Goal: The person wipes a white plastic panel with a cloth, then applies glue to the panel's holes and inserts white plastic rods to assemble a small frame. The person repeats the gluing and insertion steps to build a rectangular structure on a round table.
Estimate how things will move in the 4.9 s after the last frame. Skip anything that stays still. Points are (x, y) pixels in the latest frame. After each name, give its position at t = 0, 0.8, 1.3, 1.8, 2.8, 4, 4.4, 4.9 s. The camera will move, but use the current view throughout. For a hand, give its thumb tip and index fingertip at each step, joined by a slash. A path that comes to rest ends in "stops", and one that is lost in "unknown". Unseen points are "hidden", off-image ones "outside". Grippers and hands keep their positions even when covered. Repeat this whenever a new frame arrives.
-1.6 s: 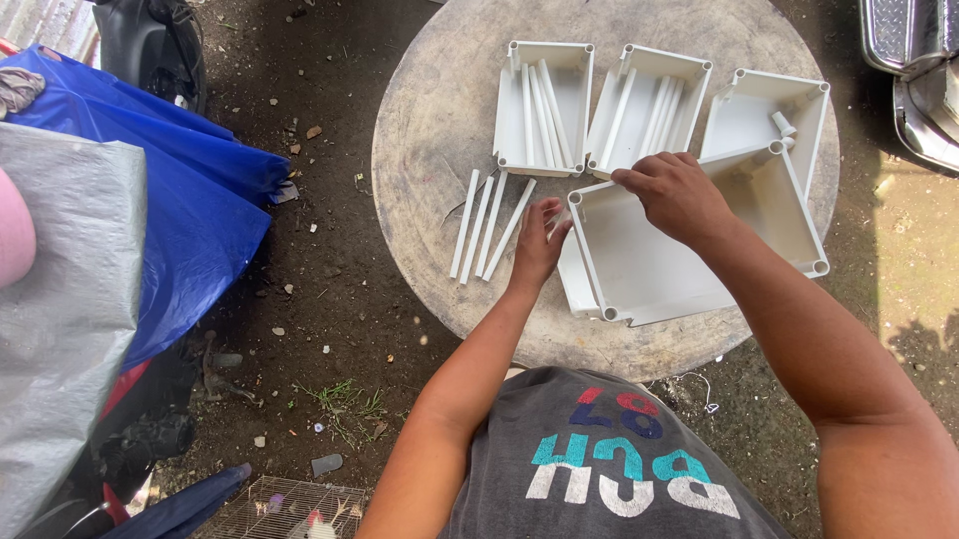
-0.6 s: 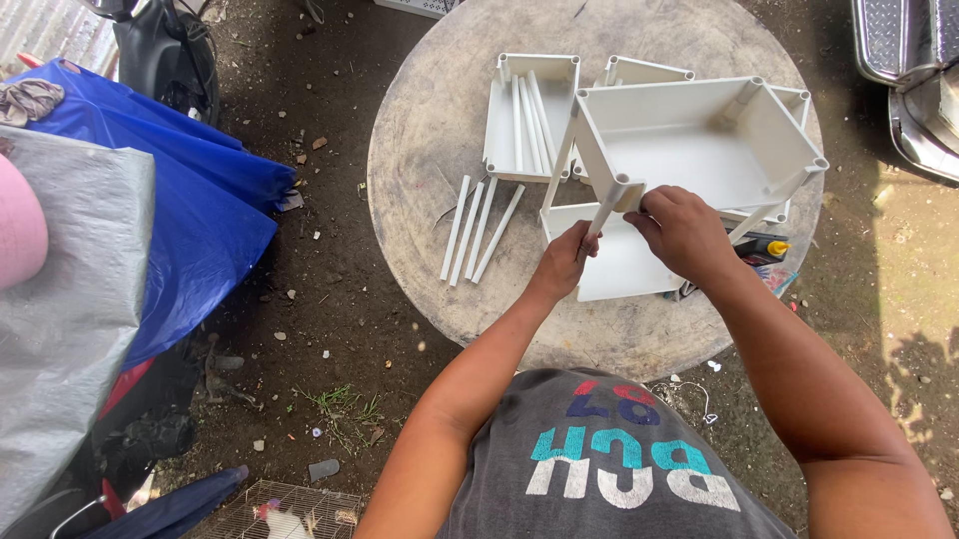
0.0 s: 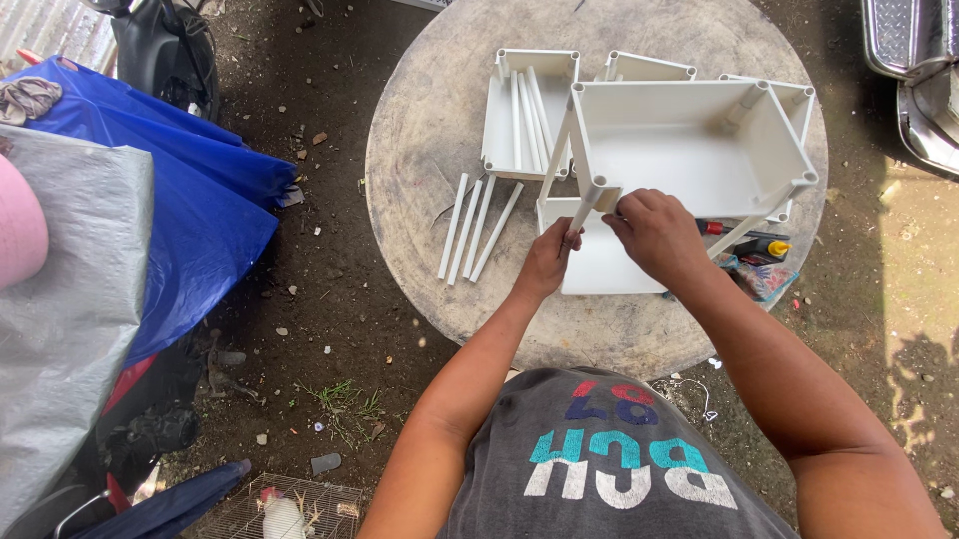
white plastic two-tier rack frame: (671, 180) (617, 209) (616, 180) (622, 177) (602, 187) (633, 233) (629, 245) (631, 241)
left hand: (575, 228)/(579, 234) (532, 260)/(518, 253) (651, 276)/(647, 263) (639, 250)/(635, 241) (520, 251)/(519, 245) (628, 280)/(602, 275) (648, 304)/(617, 296) (647, 305)/(618, 298)
right hand: (606, 221)/(621, 217) (711, 298)/(698, 272) (692, 255)/(688, 231) (695, 221)/(697, 200) (664, 296)/(638, 251) (786, 173)/(748, 137) (710, 205)/(702, 161) (684, 212)/(690, 164)

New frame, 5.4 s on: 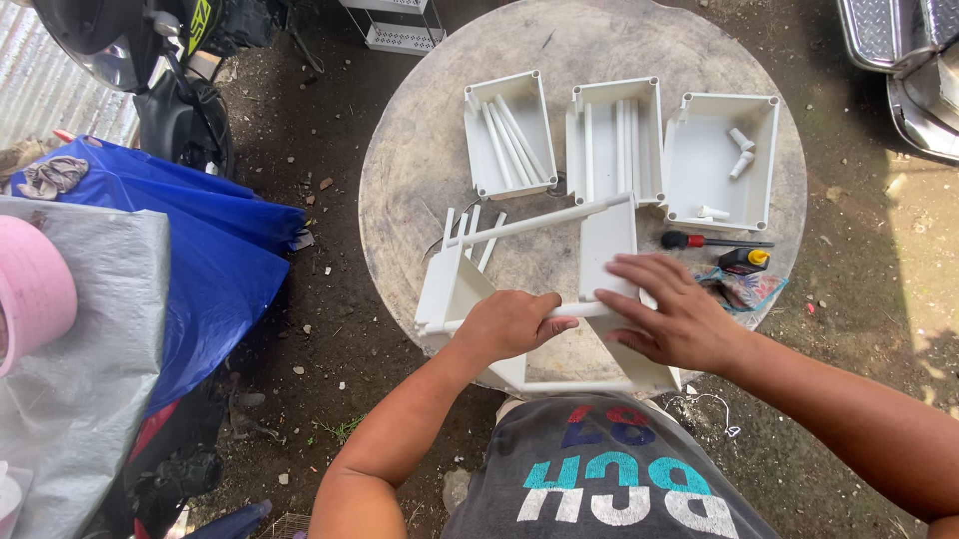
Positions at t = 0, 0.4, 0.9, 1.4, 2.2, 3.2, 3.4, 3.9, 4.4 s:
white plastic two-tier rack frame: (547, 299) (540, 300) (555, 317) (554, 314) (594, 153) (546, 149) (556, 147) (572, 158) (554, 253)
left hand: (577, 324)/(548, 313) (595, 333)/(563, 322) (622, 383)/(590, 382) (625, 375)/(596, 377) (464, 181)/(507, 193) (420, 264)/(481, 274) (420, 253)/(485, 269) (449, 228)/(503, 248) (564, 347)/(567, 332)
right hand: (609, 342)/(604, 293) (621, 316)/(636, 301) (645, 333)/(631, 344) (648, 330)/(643, 326) (633, 282)/(653, 266) (640, 296)/(694, 261) (629, 309)/(688, 291) (678, 273)/(671, 261) (631, 286)/(620, 280)

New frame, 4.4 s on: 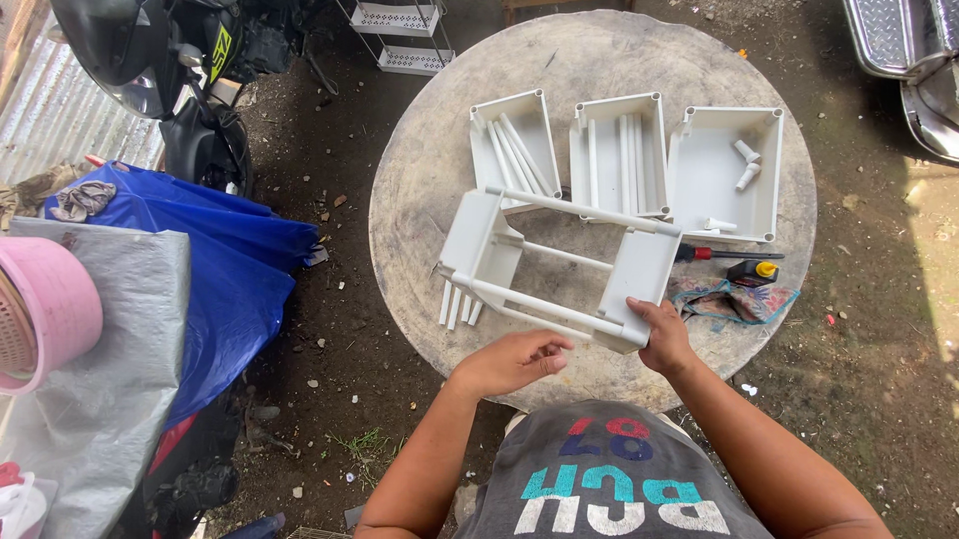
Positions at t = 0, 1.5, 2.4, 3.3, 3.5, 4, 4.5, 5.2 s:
white plastic two-tier rack frame: (557, 269) (551, 318) (619, 196) (601, 210) (594, 211) (569, 205) (569, 223) (593, 231)
left hand: (564, 362)/(568, 347) (586, 310)/(576, 311) (518, 218)/(526, 228) (503, 212)/(531, 240) (492, 220)/(523, 245) (486, 230)/(517, 256) (502, 233)/(516, 263) (505, 284)/(511, 309)
right hand: (635, 302)/(625, 296) (611, 243)/(602, 266) (657, 271)/(672, 259) (672, 288)/(655, 294) (661, 288)/(645, 297) (658, 291)/(647, 297) (626, 295)/(639, 276) (724, 247)/(704, 227)

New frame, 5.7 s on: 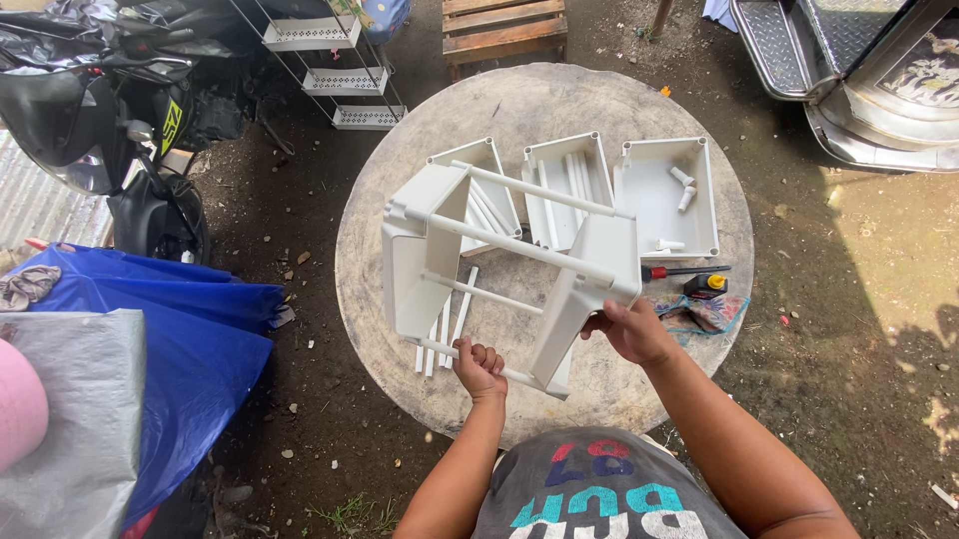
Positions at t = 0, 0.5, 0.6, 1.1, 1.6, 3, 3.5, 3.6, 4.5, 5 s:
white plastic two-tier rack frame: (509, 277) (528, 283) (536, 294) (515, 308) (474, 305) (497, 248) (506, 256) (510, 258) (529, 260) (501, 255)
left hand: (466, 338)/(465, 345) (482, 341)/(481, 343) (478, 346)/(472, 350) (455, 287)/(474, 285) (413, 281)/(439, 299) (441, 240)/(460, 266) (455, 251)/(472, 276) (457, 254)/(473, 277) (466, 280)/(477, 297) (448, 283)/(467, 313)
right hand: (609, 301)/(586, 286) (616, 287)/(602, 295) (619, 290)/(606, 297) (594, 337)/(587, 332) (655, 278)/(612, 280) (623, 245)/(598, 249) (630, 251)/(608, 257) (627, 258)/(608, 264) (583, 293)/(588, 294) (630, 298)/(612, 300)

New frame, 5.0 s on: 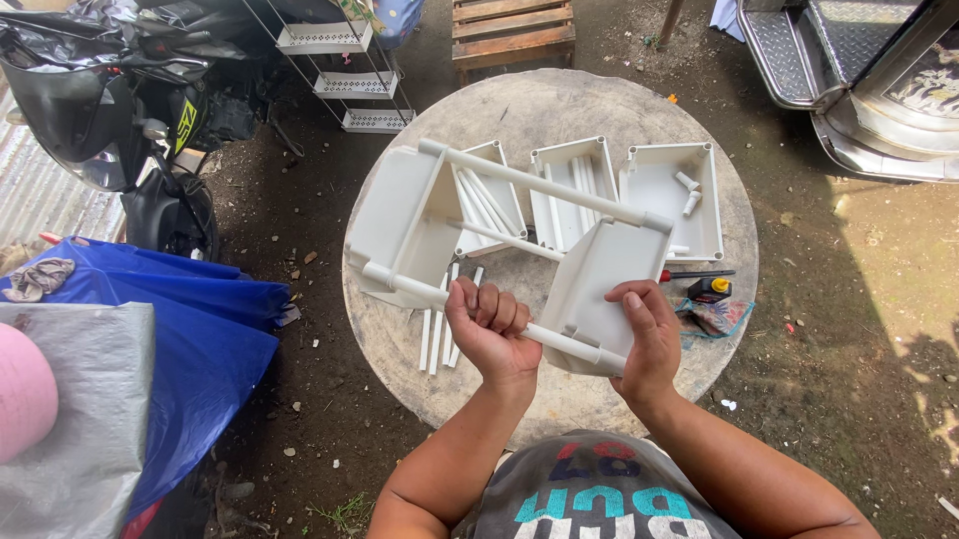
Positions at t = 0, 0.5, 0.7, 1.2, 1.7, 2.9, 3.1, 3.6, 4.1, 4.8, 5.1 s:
white plastic two-tier rack frame: (506, 255) (489, 255) (495, 256) (489, 262) (516, 258) (495, 262) (510, 246) (519, 235) (538, 222) (544, 229) (539, 222)
left hand: (453, 282)/(472, 312) (454, 299)/(472, 329) (458, 296)/(474, 327) (447, 282)/(460, 309) (457, 294)/(465, 316) (446, 267)/(468, 296) (464, 273)/(482, 303) (472, 279)/(483, 310) (465, 276)/(475, 307) (362, 266)/(421, 292) (370, 281)/(424, 303)
right hand: (634, 298)/(616, 300) (636, 316)/(614, 309) (638, 316)/(614, 307) (648, 276)/(654, 265) (602, 296)/(600, 271) (661, 296)/(593, 301) (650, 291)/(599, 283) (653, 291)/(612, 277) (607, 305)/(613, 287) (643, 311)/(632, 291) (658, 313)/(641, 298)

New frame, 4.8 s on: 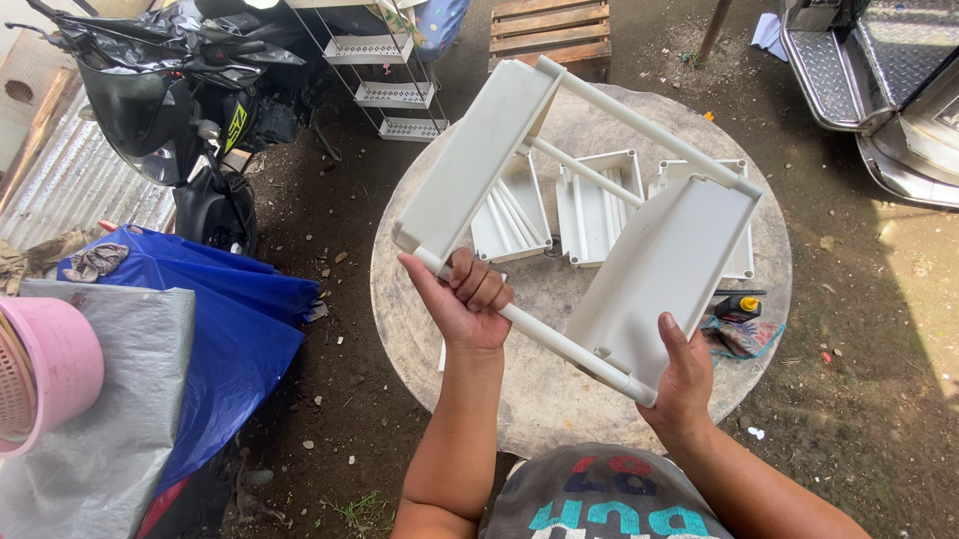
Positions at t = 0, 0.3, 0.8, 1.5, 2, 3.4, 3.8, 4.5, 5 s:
white plastic two-tier rack frame: (572, 232) (568, 225) (579, 235) (556, 275) (565, 275) (568, 277) (573, 281) (560, 289) (588, 298)
left hand: (394, 259)/(449, 288) (402, 274)/(451, 298) (423, 277)/(462, 300) (409, 308)/(405, 273) (424, 300)/(416, 251) (416, 320)/(447, 314) (444, 309)/(452, 293) (413, 290)/(402, 248) (483, 313)/(471, 268)
right hand: (669, 319)/(659, 299) (685, 321)/(668, 307) (669, 309)/(668, 290) (670, 325)/(659, 309) (688, 332)/(676, 317) (685, 314)/(680, 302) (688, 319)/(682, 309) (695, 359)/(683, 349) (717, 376)/(704, 363)

